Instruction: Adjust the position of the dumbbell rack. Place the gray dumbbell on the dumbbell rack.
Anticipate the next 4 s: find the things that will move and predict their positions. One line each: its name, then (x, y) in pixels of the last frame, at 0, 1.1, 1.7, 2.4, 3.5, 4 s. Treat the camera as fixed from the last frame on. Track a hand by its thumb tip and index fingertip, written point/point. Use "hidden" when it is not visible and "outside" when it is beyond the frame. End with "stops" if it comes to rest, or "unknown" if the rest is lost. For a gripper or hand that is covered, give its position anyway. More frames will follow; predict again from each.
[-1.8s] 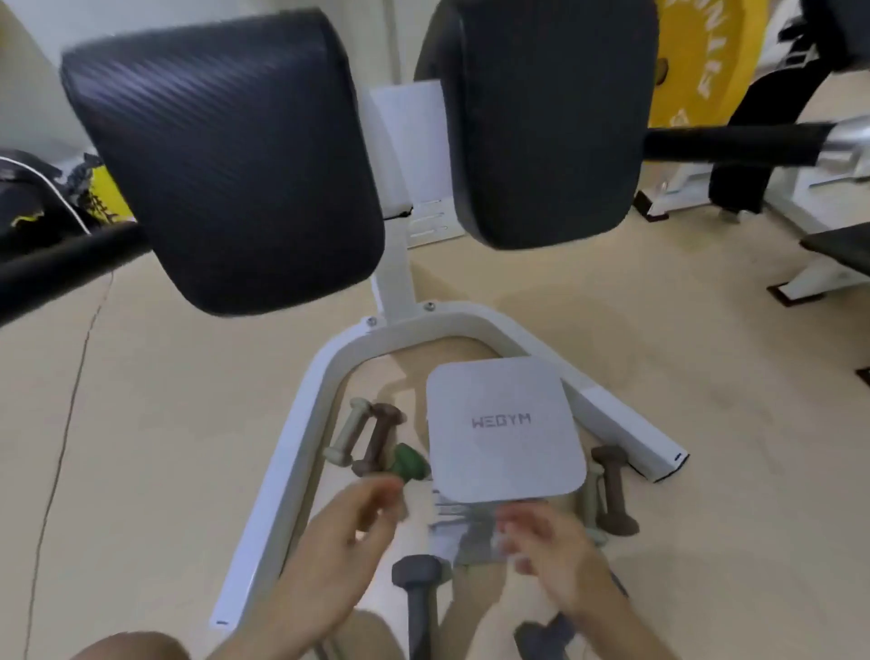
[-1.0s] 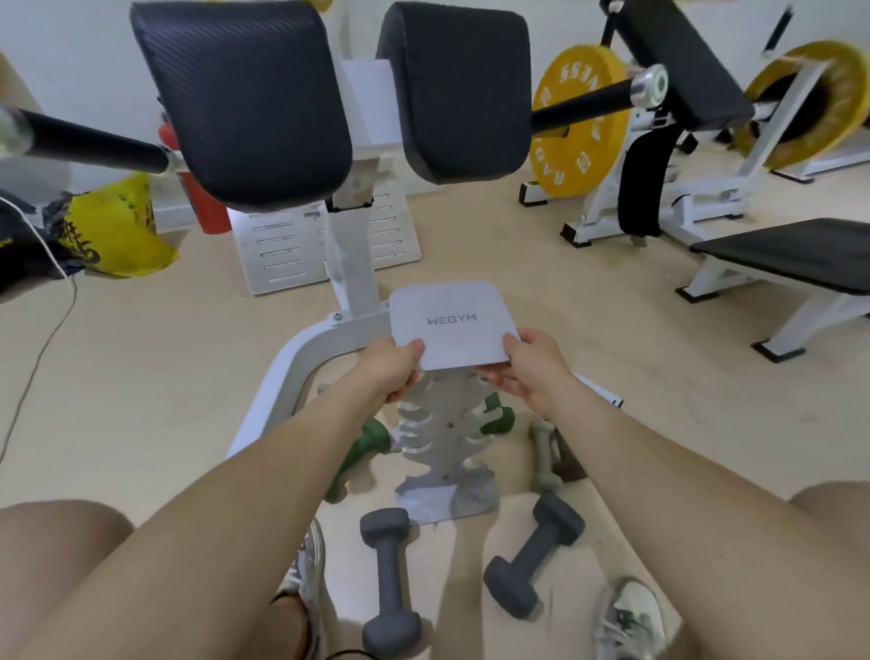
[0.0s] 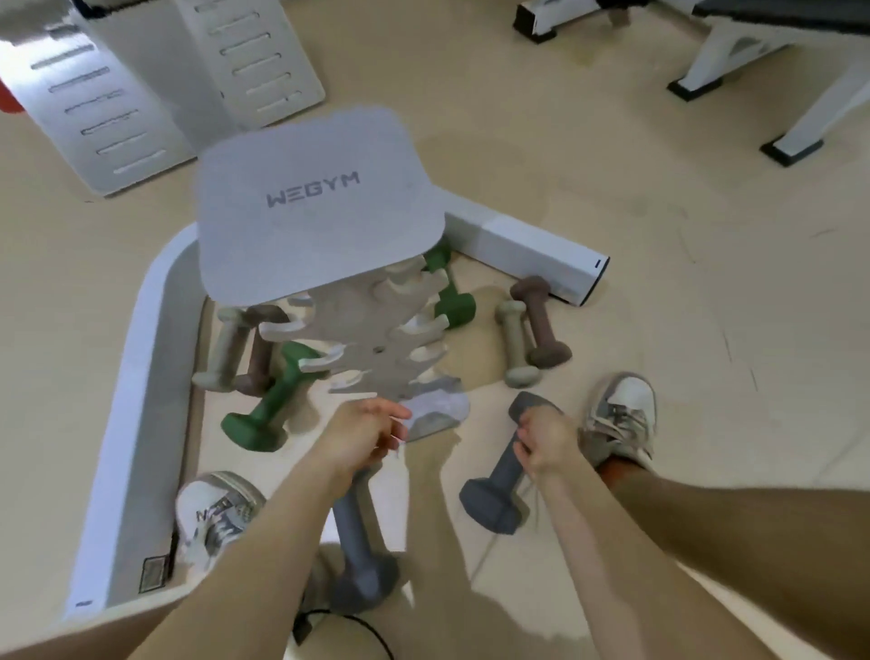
dark gray dumbbell: (510, 465) (477, 472) (439, 496) (415, 488) (476, 457) (444, 427)
dark gray dumbbell: (353, 533) (353, 533) (353, 533) (353, 533) (465, 567) (488, 566)
left hand: (380, 437)/(409, 425) (438, 407)/(459, 426) (361, 479)/(388, 502) (396, 437)/(399, 476) (476, 582)/(476, 588) (434, 460)/(430, 445)
right hand: (519, 422)/(519, 419) (470, 397)/(458, 433) (367, 474)/(389, 484) (427, 435)/(424, 458) (480, 396)/(488, 437) (439, 361)/(450, 395)

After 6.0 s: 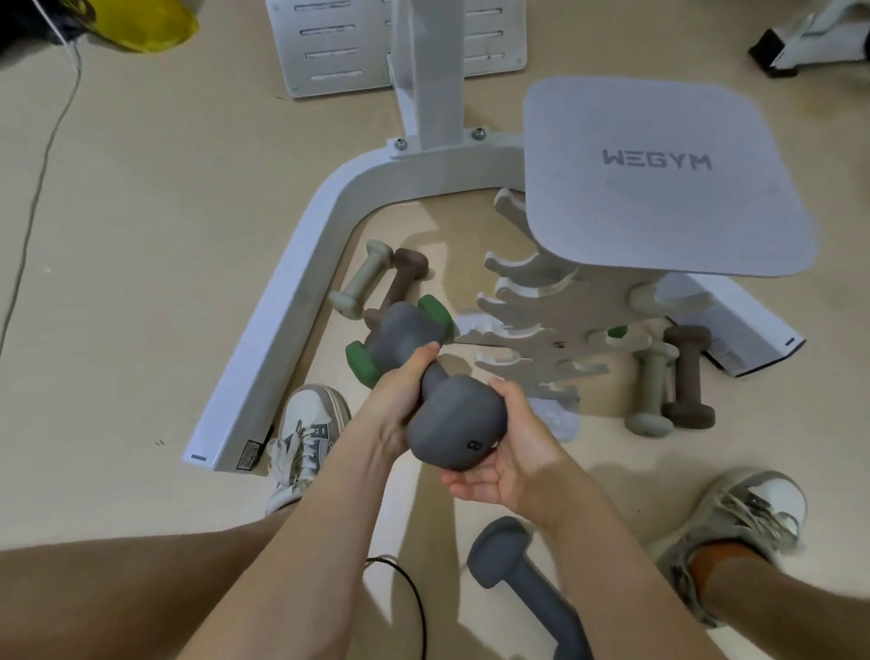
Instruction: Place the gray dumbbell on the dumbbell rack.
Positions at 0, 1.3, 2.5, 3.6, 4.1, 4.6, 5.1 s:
dark gray dumbbell: (434, 382) (484, 342) (483, 344) (501, 376) stops
dark gray dumbbell: (538, 595) (538, 595) (538, 595) (531, 591) (578, 513) (566, 530) (572, 508)
left hand: (444, 343)/(453, 363) (450, 356)/(454, 357) (484, 383)/(487, 397) (521, 523)/(523, 546) (590, 478)/(589, 510) (638, 531)/(605, 525) (630, 468)/(619, 488)
right hand: (480, 378)/(450, 428) (504, 388)/(482, 393) (497, 381)/(485, 391) (504, 507)/(514, 532) (613, 474)/(600, 491) (602, 497)/(586, 530) (660, 479)/(635, 490)

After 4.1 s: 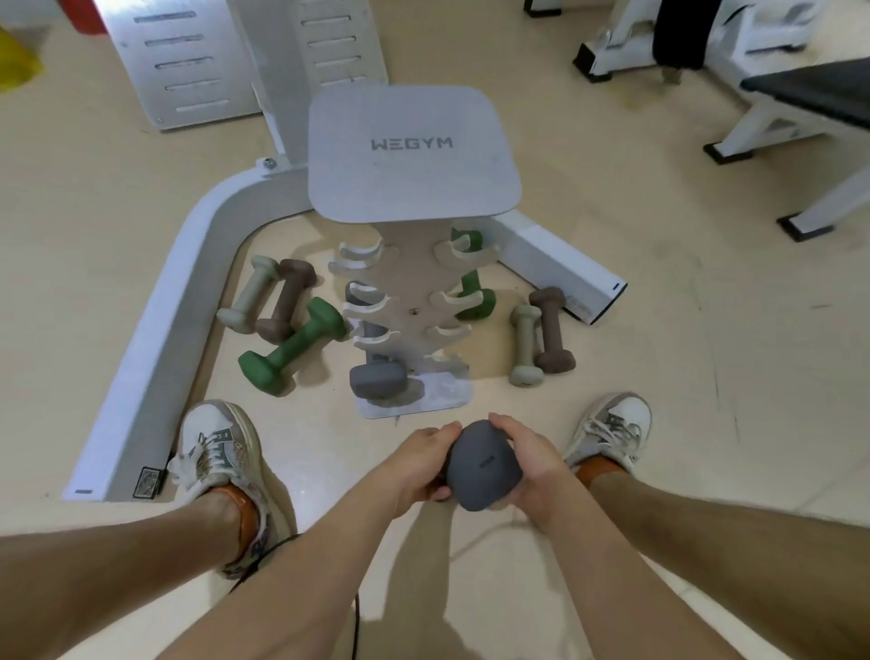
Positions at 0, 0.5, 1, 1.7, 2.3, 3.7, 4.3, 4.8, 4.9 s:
dark gray dumbbell: (480, 467) (474, 484) (478, 463) (498, 414) (534, 390) (462, 326) (439, 334) (445, 346) (446, 346)
left hand: (459, 421)/(467, 451) (495, 452)/(481, 460) (481, 403)/(481, 424) (504, 360)/(495, 391) (499, 347)/(522, 399) (472, 361)/(480, 350) (457, 367)/(455, 361) (444, 361)/(451, 371) (444, 359)/(454, 374)
right hand: (481, 416)/(480, 435) (475, 437)/(471, 471) (522, 413)/(505, 427) (479, 360)/(468, 382) (534, 354)/(533, 377) (464, 312)/(461, 307) (485, 311)/(483, 308) (451, 368)/(455, 365) (443, 361)/(456, 363)

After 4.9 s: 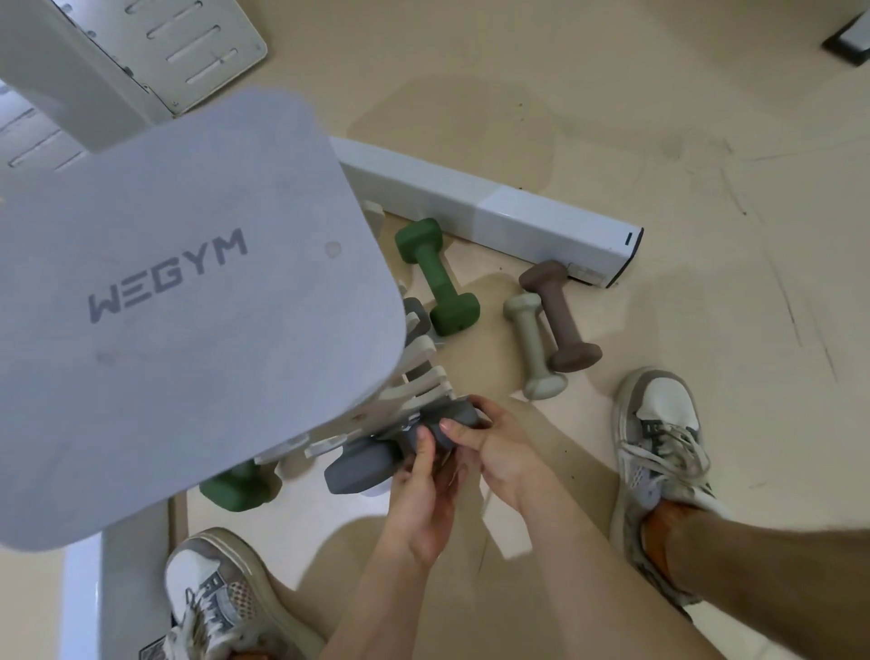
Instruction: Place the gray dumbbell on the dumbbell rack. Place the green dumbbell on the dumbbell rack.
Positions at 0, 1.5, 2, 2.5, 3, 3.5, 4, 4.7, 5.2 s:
dark gray dumbbell: (356, 460) (349, 426) (344, 413) stops
dark gray dumbbell: (435, 384) (441, 410) stops
green dumbbell: (242, 482) (242, 482) (242, 482) (253, 438) (236, 508) (250, 636) outside (378, 608) (313, 600)
left hand: (430, 427)/(452, 425) (348, 478)/(332, 469) (251, 514)/(256, 494) (248, 505)/(243, 473) (185, 493)/(223, 491) (195, 591)/(217, 628) (268, 623)/(275, 637) (359, 585)/(390, 582) (292, 553)/(341, 544)
right hand: (431, 430)/(452, 408) (431, 424)/(448, 422) (306, 509)/(295, 510) (239, 467)/(245, 463) (205, 482)/(229, 493) (216, 604)/(240, 601) outside (340, 564)/(344, 573) (253, 611)/(262, 584)

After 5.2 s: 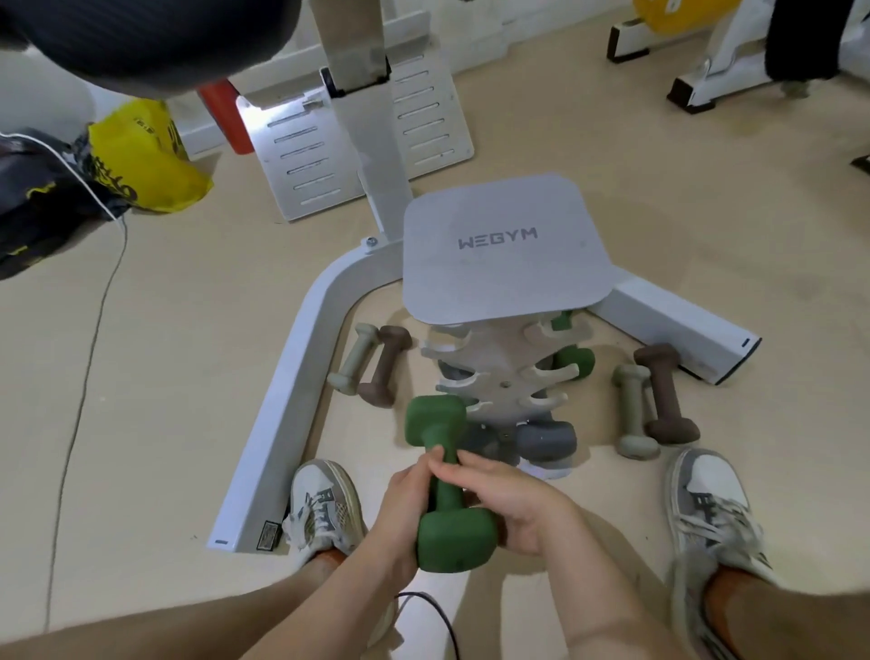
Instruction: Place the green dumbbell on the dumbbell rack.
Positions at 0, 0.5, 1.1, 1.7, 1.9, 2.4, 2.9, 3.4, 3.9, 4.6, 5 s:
green dumbbell: (447, 483) (425, 389) (460, 385) (458, 381) (456, 383) (460, 384) (459, 401) stops
green dumbbell: (568, 347) (568, 347) (568, 347) (568, 347) (568, 347) (568, 347) (568, 347) (568, 347) (548, 336) (595, 378) (635, 419)
left hand: (441, 449)/(467, 465) (419, 366)/(448, 378) (457, 375)/(463, 375) (464, 408)/(476, 418) (470, 405)/(474, 426) (466, 405)/(472, 424) (532, 459)/(536, 496) (627, 387)/(628, 380) (603, 374)/(595, 366) (640, 379)/(653, 365) (673, 403)/(658, 370)
right hand: (423, 459)/(418, 459) (438, 410)/(436, 418) (467, 408)/(461, 412) (466, 408)/(470, 409) (469, 408)/(469, 415) (467, 407)/(470, 411) (544, 474)/(530, 481) (632, 395)/(617, 383) (617, 369)/(603, 369) (658, 377)/(610, 379) (689, 374)/(664, 387)

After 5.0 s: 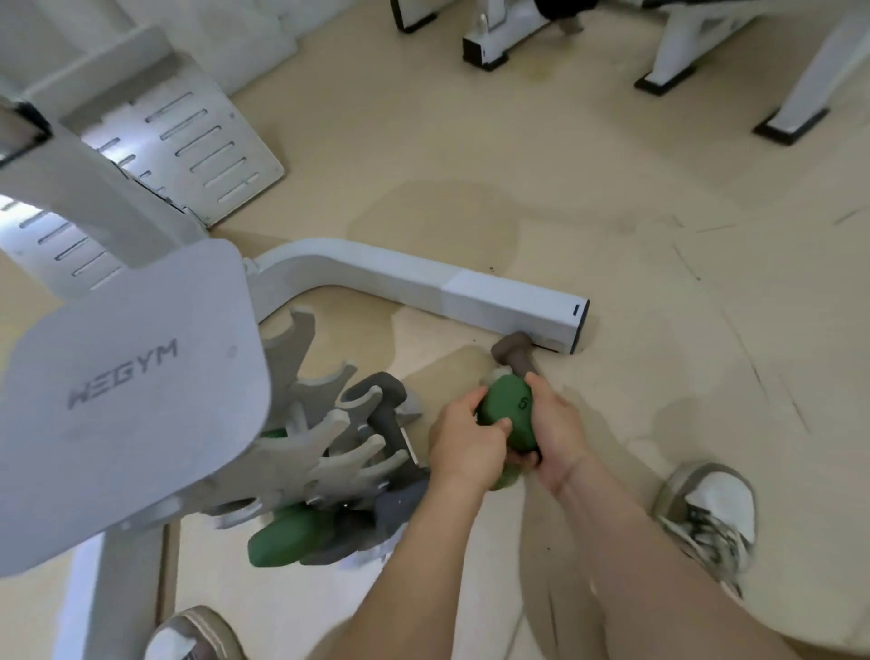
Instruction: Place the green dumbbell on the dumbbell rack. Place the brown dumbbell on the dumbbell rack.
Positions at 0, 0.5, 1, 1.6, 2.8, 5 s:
green dumbbell: (507, 422) (508, 477) (485, 633) (430, 446) (396, 462) (371, 432)
small pale gray-green dumbbell: (500, 374) (500, 374) (500, 374) (500, 374) (500, 374) (506, 456)
left hand: (509, 423)/(493, 383) (437, 410)/(543, 450) (450, 594)/(474, 614) (434, 507)/(444, 497) (368, 471)/(388, 459) (522, 523)/(524, 471)
right hand: (524, 375)/(510, 394) (484, 391)/(537, 458) (467, 561)/(490, 593) (418, 425)/(411, 405) (390, 440)/(370, 429) (505, 464)/(511, 456)

